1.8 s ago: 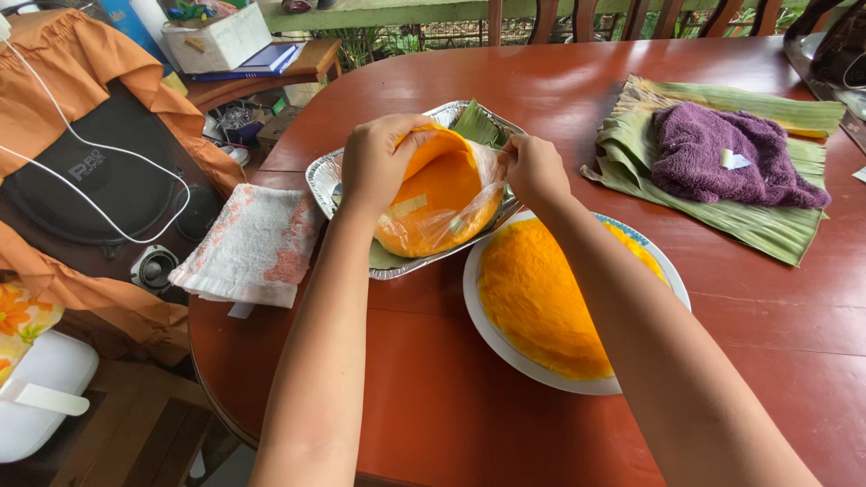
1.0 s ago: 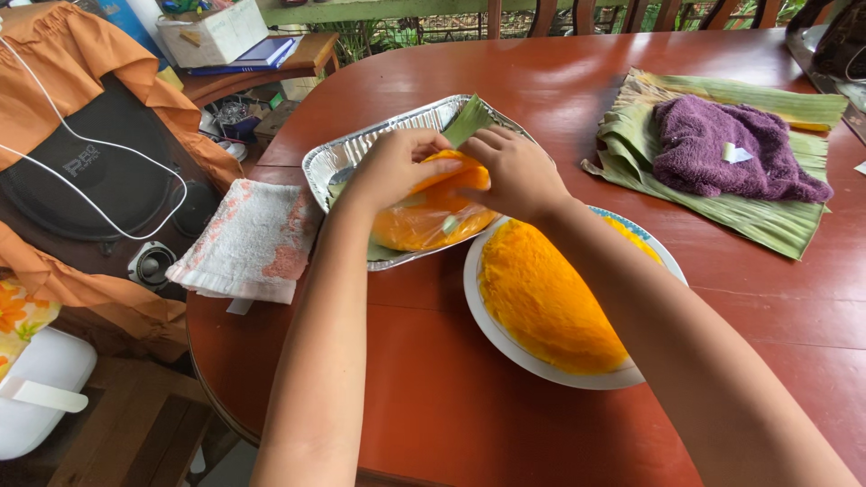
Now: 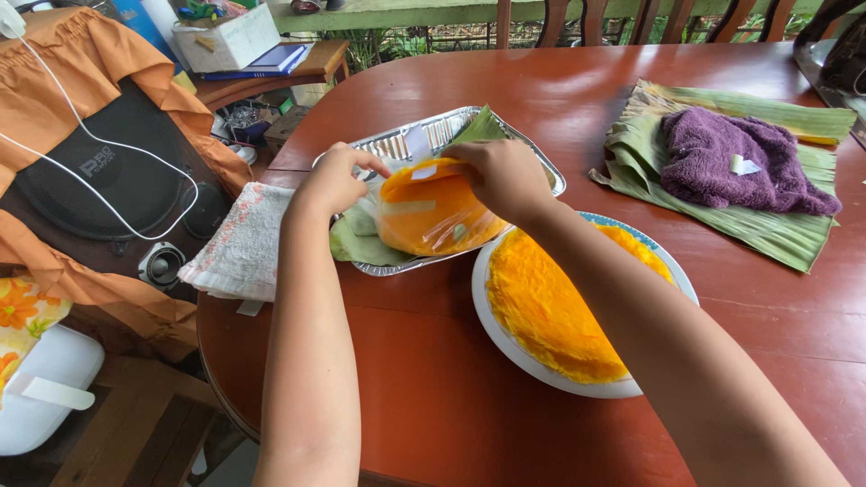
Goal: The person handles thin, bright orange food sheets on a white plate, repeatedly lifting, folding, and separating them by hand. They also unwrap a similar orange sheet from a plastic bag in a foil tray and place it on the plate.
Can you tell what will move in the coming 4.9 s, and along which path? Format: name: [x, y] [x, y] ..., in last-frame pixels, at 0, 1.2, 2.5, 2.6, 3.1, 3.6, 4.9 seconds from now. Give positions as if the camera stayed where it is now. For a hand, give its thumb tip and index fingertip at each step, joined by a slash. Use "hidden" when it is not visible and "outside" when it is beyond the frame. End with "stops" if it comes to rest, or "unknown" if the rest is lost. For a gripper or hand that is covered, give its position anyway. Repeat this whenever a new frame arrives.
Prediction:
clear plastic bag of orange sheets: [433, 214] [444, 196] [433, 213] [430, 210] [420, 207] [426, 218] [429, 223]
round orange food sheets: [430, 187] [427, 192] [427, 189] [422, 188] [399, 207] [417, 189] [423, 173]
white paper slip: [418, 143] hidden hidden hidden hidden hidden [398, 135]
left hand: [359, 191]/[386, 173] [398, 188]/[407, 160] [391, 169]/[393, 162] [384, 165]/[387, 157] [368, 173]/[377, 159] [401, 192]/[383, 151] [402, 154]/[396, 135]
right hand: [463, 167]/[444, 153] [450, 197]/[430, 169] [468, 181]/[437, 157] [465, 186]/[433, 162] [443, 212]/[410, 194] [438, 166]/[417, 150] [479, 185]/[472, 180]

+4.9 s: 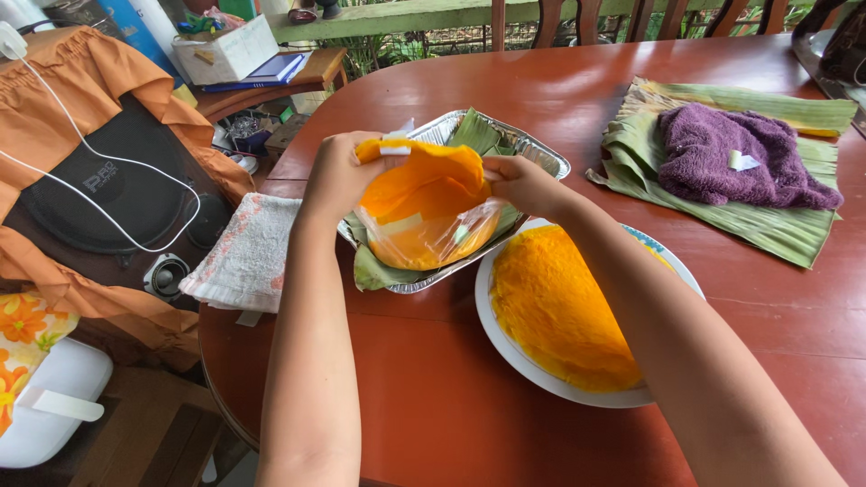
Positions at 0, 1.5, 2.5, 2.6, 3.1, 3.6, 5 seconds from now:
clear plastic bag of orange sheets: [430, 227] [437, 237] [435, 237] [437, 234] [440, 233] [432, 240] [407, 230]
round orange food sheets: [422, 179] [428, 172] [413, 128] [417, 123] [414, 115] [414, 118] [369, 84]
white paper slip: [396, 141] [399, 127] [352, 64] [354, 63] [343, 59] [358, 53] [264, 77]
left hand: [401, 160]/[395, 142] [402, 151]/[403, 133] [379, 115]/[370, 94] [380, 112]/[369, 90] [374, 109]/[364, 93] [384, 105]/[372, 80] [307, 94]/[303, 82]
right hand: [479, 188]/[472, 183] [469, 195]/[466, 155] [475, 175]/[471, 176] [481, 171]/[476, 173] [478, 165]/[478, 168] [447, 185]/[461, 165] [431, 282]/[409, 216]

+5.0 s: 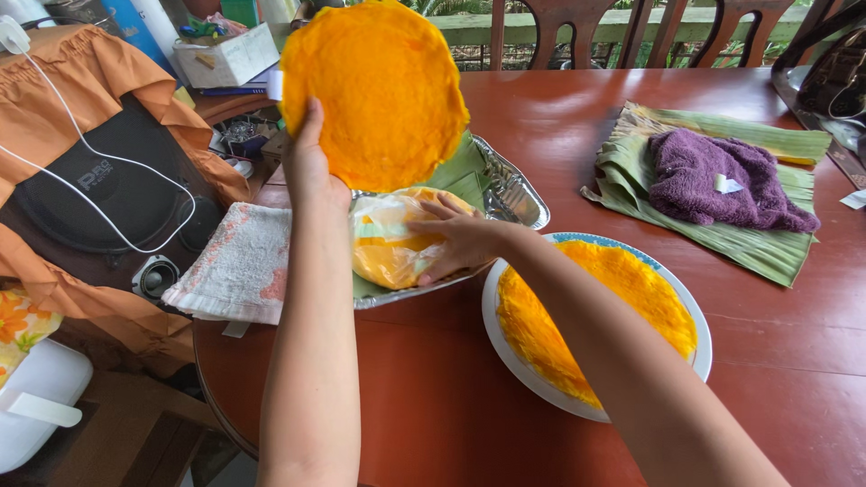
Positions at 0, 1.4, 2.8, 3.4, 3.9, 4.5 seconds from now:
clear plastic bag of orange sheets: [406, 238] [414, 220] stops
round orange food sheets: [375, 96] [589, 198] [587, 196] [590, 192] [590, 191] [585, 204]
white paper slip: [275, 85] [633, 251] [419, 198] stops
left hand: [314, 103]/[310, 91] [612, 250]/[612, 237] [593, 227]/[579, 214] [594, 221]/[583, 213] [585, 201]/[579, 198] [586, 205]/[575, 205]
right hand: [427, 291]/[408, 225] [626, 204]/[613, 193] [604, 234]/[601, 180] [598, 229]/[600, 174] [599, 227]/[604, 169] [596, 222]/[604, 185]

